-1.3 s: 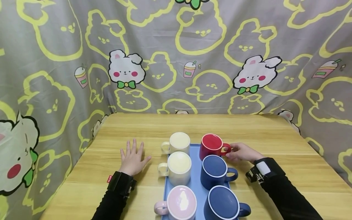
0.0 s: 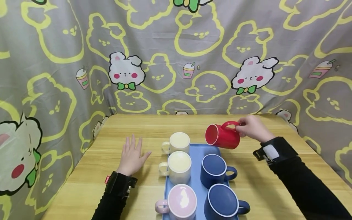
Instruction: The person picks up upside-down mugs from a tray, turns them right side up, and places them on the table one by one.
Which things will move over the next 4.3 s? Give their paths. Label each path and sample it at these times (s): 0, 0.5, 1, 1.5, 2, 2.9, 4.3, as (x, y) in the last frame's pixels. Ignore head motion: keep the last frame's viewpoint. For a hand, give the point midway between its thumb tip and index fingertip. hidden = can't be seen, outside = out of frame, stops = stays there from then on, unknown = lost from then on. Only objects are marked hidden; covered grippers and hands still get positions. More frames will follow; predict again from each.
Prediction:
red mug: (223, 136) (209, 132) (198, 141) (196, 145) (194, 137) (141, 128) (133, 132)
left hand: (149, 145) (176, 128) (204, 127) (202, 131) (191, 123) (139, 132) (133, 142)
right hand: (239, 130) (217, 121) (204, 127) (203, 131) (219, 121) (241, 146) (238, 154)

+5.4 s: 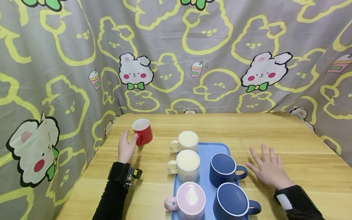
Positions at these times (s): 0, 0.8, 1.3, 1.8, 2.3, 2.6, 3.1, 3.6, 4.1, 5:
dark blue mug: (223, 170) (223, 170) (223, 170) (220, 166) (227, 163) (224, 158) (219, 159) (215, 158) (196, 131) (161, 125)
left hand: (135, 132) (205, 148) (217, 168) unknown
right hand: (252, 154) (245, 174) (243, 181) (242, 170) (242, 156) (236, 148) (225, 150) (221, 146) (244, 129) (254, 154)

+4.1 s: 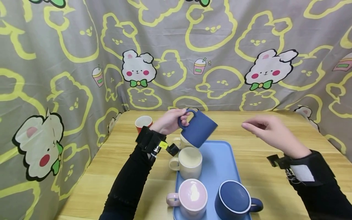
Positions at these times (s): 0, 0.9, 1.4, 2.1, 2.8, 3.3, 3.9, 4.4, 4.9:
dark blue mug: (199, 129) (164, 123) (165, 126) stops
left hand: (191, 112) (165, 125) (168, 132) (169, 138) (168, 137) (180, 136) (232, 185) (239, 206) (237, 204)
right hand: (247, 127) (257, 153) (256, 156) unknown

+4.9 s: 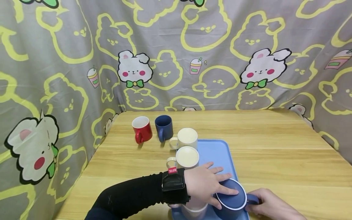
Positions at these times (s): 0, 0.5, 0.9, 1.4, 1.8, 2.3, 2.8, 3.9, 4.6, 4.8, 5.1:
dark blue mug: (229, 200) (226, 193) (240, 186) (227, 164) (217, 168) (212, 154) (188, 115) (182, 120) (185, 121) stops
left hand: (233, 202) (226, 194) (217, 179) (225, 154) (219, 156) (209, 138) (189, 111) (188, 123) (189, 130) stops
right hand: (251, 210) (252, 198) (258, 177) (233, 153) (221, 155) (222, 140) (254, 147) (262, 163) (261, 167) stops

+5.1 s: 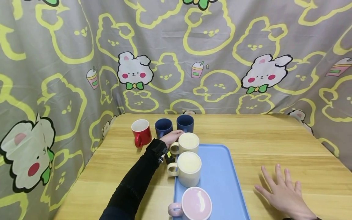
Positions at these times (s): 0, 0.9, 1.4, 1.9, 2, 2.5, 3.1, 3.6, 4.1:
cream mug: (189, 143) (189, 143) (189, 143) (189, 143) (189, 143) (189, 145) (193, 145) (197, 146) (198, 147)
left hand: (189, 133) (192, 135) (182, 139) (175, 147) (176, 149) (180, 155) (181, 150) (191, 142) (197, 138)

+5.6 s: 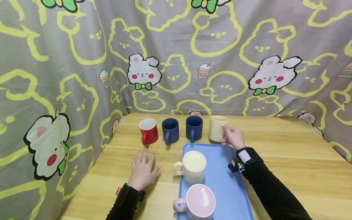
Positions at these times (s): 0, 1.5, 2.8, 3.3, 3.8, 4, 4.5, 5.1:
cream mug: (194, 167) (194, 167) (195, 167) (197, 168) (200, 168) (199, 161) (199, 162) (201, 165)
left hand: (160, 160) (160, 161) (182, 173) (184, 170) (190, 159) (194, 152) (205, 151) (208, 154)
right hand: (228, 131) (224, 136) (191, 148) (196, 147) (201, 146) (202, 145) (208, 150) (213, 155)

